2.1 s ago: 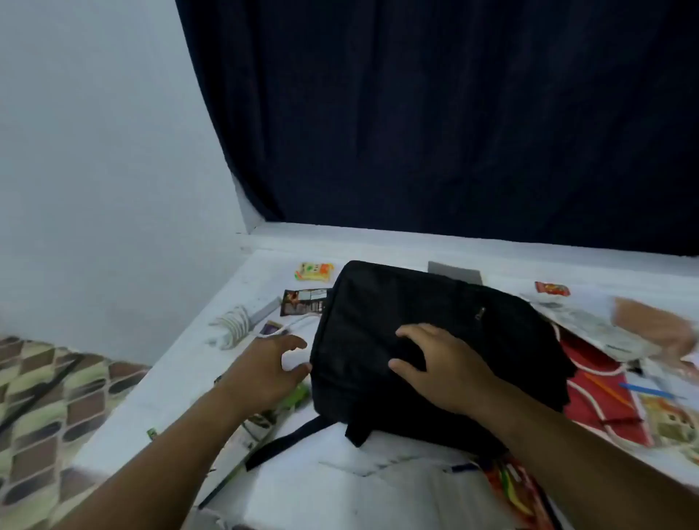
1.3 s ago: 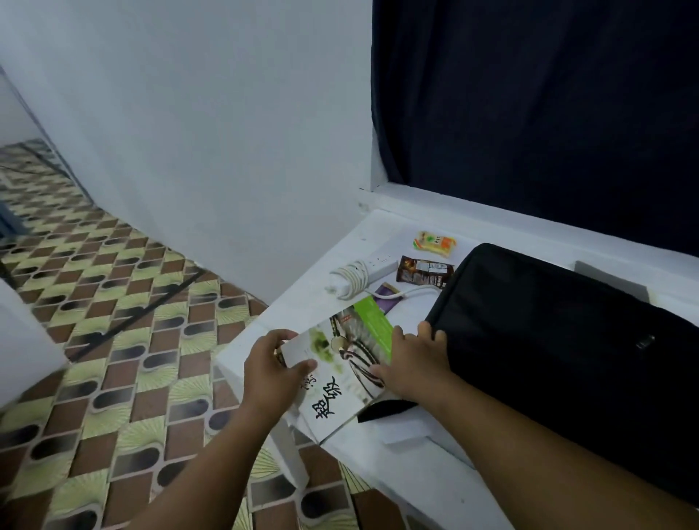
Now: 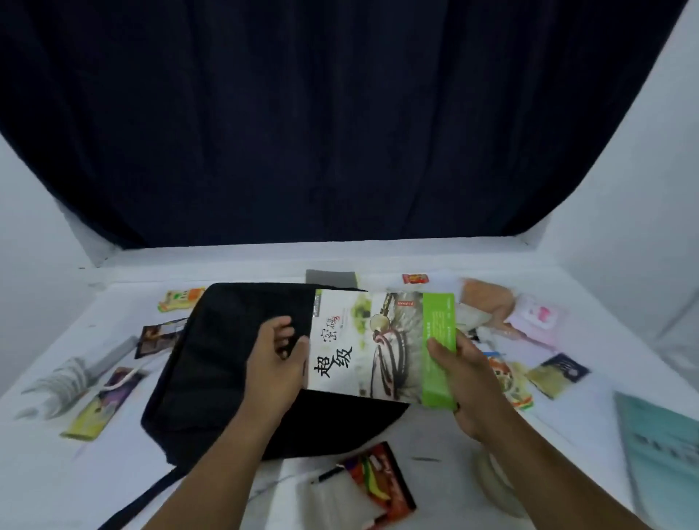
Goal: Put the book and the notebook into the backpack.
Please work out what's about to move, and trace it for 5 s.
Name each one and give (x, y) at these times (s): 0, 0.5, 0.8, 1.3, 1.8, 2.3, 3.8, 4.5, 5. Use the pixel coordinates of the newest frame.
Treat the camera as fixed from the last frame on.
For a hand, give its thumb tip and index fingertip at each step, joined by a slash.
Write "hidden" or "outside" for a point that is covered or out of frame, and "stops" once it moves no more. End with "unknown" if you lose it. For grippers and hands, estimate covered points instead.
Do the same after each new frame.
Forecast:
black backpack: (257, 366) (300, 368) (300, 357) (278, 379) (266, 363) (264, 352) (282, 356) (278, 357) (274, 355)
green and white book: (380, 348) (497, 327) (462, 315) (359, 331) (353, 327) (289, 343) hidden hidden hidden
worn white book: (470, 317) (470, 317) (470, 317) (470, 317) (470, 317) (470, 317) (438, 308) (414, 302) (332, 344)
left hand: (304, 338)/(293, 319) (366, 364)/(369, 384) (247, 342)/(263, 343) (254, 376)/(261, 349) (243, 346)/(243, 332) (244, 337)/(251, 313) (329, 384)/(302, 363) (318, 378)/(300, 363) (257, 331)/(262, 321)
right hand: (428, 340)/(425, 328) (537, 327)/(534, 321) (495, 314)/(491, 306) (385, 316)/(382, 313) (382, 309)/(380, 309) (293, 348)/(291, 338) (448, 323)/(445, 321) (439, 319)/(434, 307) (362, 342)/(348, 337)

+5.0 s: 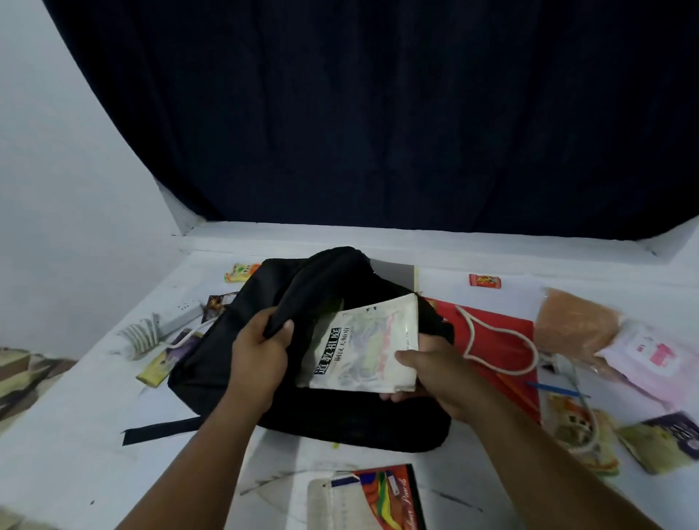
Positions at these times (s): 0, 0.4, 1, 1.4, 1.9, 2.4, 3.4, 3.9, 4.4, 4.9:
black backpack: (300, 350) (299, 361) (304, 375) (303, 374) (304, 372) (321, 378) (319, 390) (324, 372) (301, 361) (304, 365)
worn white book: (364, 348) (332, 341) (320, 344) (319, 331) (323, 329) (329, 332) (329, 332) (329, 332) (329, 332) hidden
gray notebook: (395, 274) (395, 274) (395, 274) (395, 274) (395, 274) (381, 267) (387, 260) (403, 217) (400, 308) (345, 324)
left hand: (289, 322)/(294, 313) (279, 321)/(286, 307) (282, 326)/(290, 313) (279, 322)/(287, 308) (281, 323)/(289, 309) (292, 349)/(274, 336) (293, 351)/(272, 337) (317, 353)/(277, 339) (278, 317)/(272, 325) (271, 299)/(268, 305)
right hand: (396, 352)/(383, 343) (339, 340)/(337, 351) (325, 373)/(317, 356) (324, 355)/(324, 354) (324, 359)/(324, 346) (401, 270)/(393, 257) (396, 266)/(397, 257) (412, 220)/(423, 203) (430, 271)/(439, 254) (360, 324)/(361, 329)

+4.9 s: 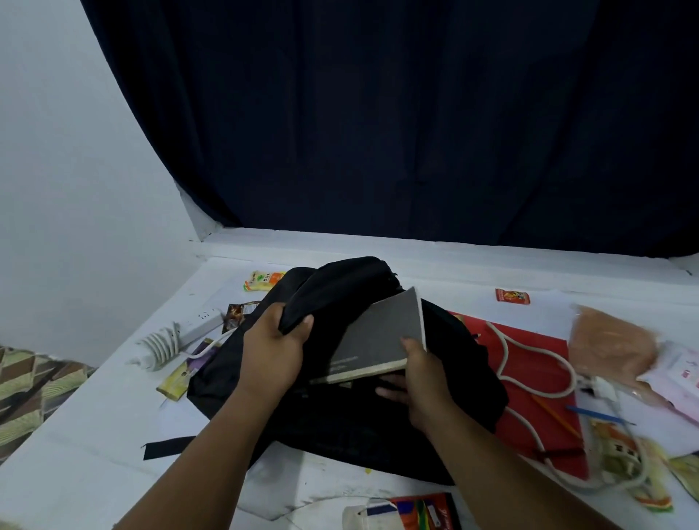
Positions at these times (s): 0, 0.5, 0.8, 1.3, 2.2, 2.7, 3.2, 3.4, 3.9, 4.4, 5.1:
black backpack: (322, 377) (333, 371) (345, 372) (361, 376) (334, 363) (334, 363) (334, 363) (334, 363) (334, 363) (334, 363) (323, 368)
gray notebook: (374, 339) (359, 344) (357, 346) (352, 352) hidden hidden hidden hidden hidden hidden hidden
teal book: hidden hidden hidden hidden outside outside outside outside outside (550, 411) (483, 376)
left hand: (307, 314)/(304, 320) (312, 320)/(308, 324) (316, 329)/(311, 336) (321, 347)/(310, 354) (452, 441)/(434, 384) outside/(654, 513) outside outside outside (495, 414)/(492, 395) (363, 368)/(349, 330)
right hand: (395, 341)/(393, 345) (365, 367)/(363, 359) (356, 378)/(364, 344) (362, 379)/(362, 362) (490, 440)/(480, 424) outside outside outside outside (669, 477)/(662, 433) (521, 391)/(530, 375)

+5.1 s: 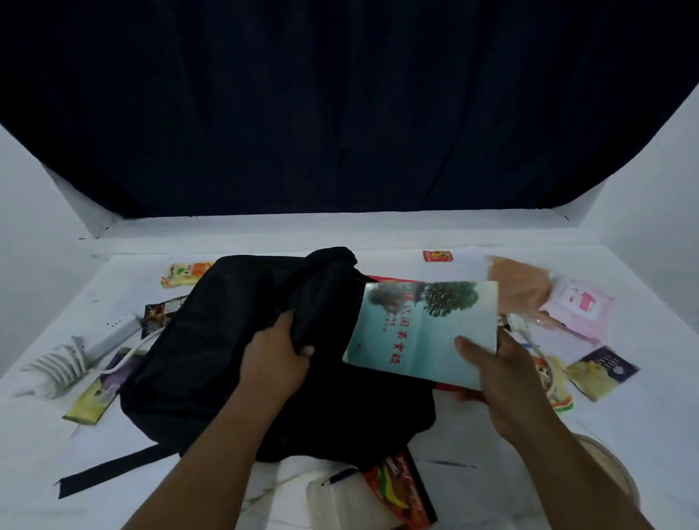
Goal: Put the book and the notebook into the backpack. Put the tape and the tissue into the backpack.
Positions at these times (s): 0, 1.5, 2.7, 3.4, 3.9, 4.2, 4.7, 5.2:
black backpack: (268, 355) (278, 362) (305, 359) (303, 362) (310, 355) (306, 355) (306, 351) (310, 350)
teal book: (422, 331) (299, 332) hidden (293, 335) stops
roll of clear tape: (606, 470) hidden (534, 443) (410, 393) (285, 404) (288, 404) (270, 402) hidden
left hand: (309, 345)/(289, 310) (255, 324)/(257, 305) (366, 391)/(346, 345) (281, 369)/(263, 341) (240, 358)/(228, 323) (229, 353)/(220, 321) (240, 349)/(239, 317) (229, 335)/(217, 302)
right hand: (455, 337)/(461, 321) (287, 357)/(301, 316) (509, 444)/(521, 395) (386, 436)/(392, 349) (270, 453)/(263, 364) (290, 440)/(284, 378) (292, 420)/(278, 385) (281, 415)/(263, 409)

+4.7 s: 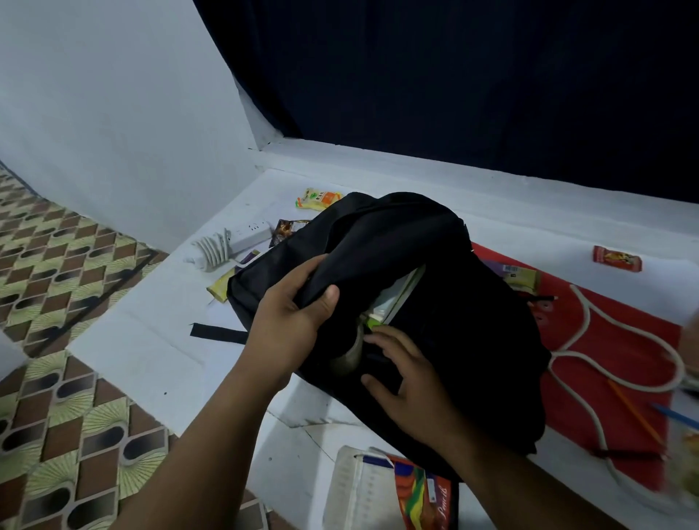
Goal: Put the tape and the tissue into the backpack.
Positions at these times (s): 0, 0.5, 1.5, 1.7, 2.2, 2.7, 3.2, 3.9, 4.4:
black backpack: (399, 317) (403, 317) (381, 325) (381, 325) (381, 325) (381, 325) (381, 325) (386, 322) (393, 324)
pink tissue pack: outside outside outside outside outside outside outside (646, 372) (463, 335)
left hand: (333, 291)/(340, 260) (324, 275)/(324, 238) (446, 378)/(420, 336) (478, 391)/(463, 342) (500, 398)/(479, 360) (503, 416)/(485, 391) (507, 417)/(484, 391) (453, 362)/(422, 328) (390, 276)/(352, 240)
right hand: (364, 376)/(362, 337) (355, 366)/(342, 352) (496, 476)/(484, 448) (546, 432)/(529, 428) outside outside outside (695, 415)/(690, 375) (515, 352)/(466, 333)

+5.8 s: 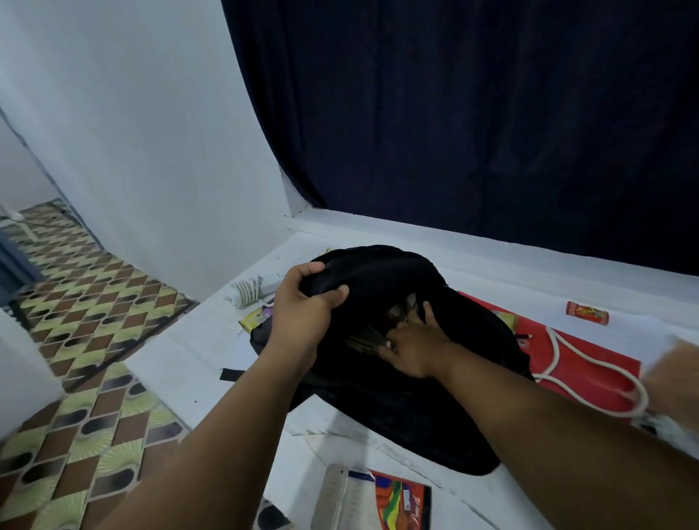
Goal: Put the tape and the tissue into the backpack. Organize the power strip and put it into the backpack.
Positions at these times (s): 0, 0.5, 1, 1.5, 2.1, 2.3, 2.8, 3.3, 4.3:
black backpack: (382, 344) (387, 352) (396, 351) (396, 351) (396, 351) (396, 351) (396, 351) (396, 351) (396, 362)
white power strip with cord: (253, 288) (253, 288) (253, 288) (253, 288) (257, 283) (256, 288) (248, 284) (220, 250) (232, 250)
left hand: (346, 284)/(325, 264) (346, 293)/(325, 273) (343, 297)/(340, 294) (244, 296)/(234, 274) (242, 304)/(240, 284) (241, 304)/(238, 286) (235, 297)/(230, 282) (209, 246)/(214, 256) (227, 246)/(233, 252)
right hand: (376, 346)/(384, 329) (380, 344)/(389, 327) (401, 297)/(387, 291) (274, 284)/(267, 279) (261, 309)/(267, 285) (259, 317)/(266, 308) (265, 295)/(265, 298) (272, 253)/(261, 256) (315, 278)/(311, 267)

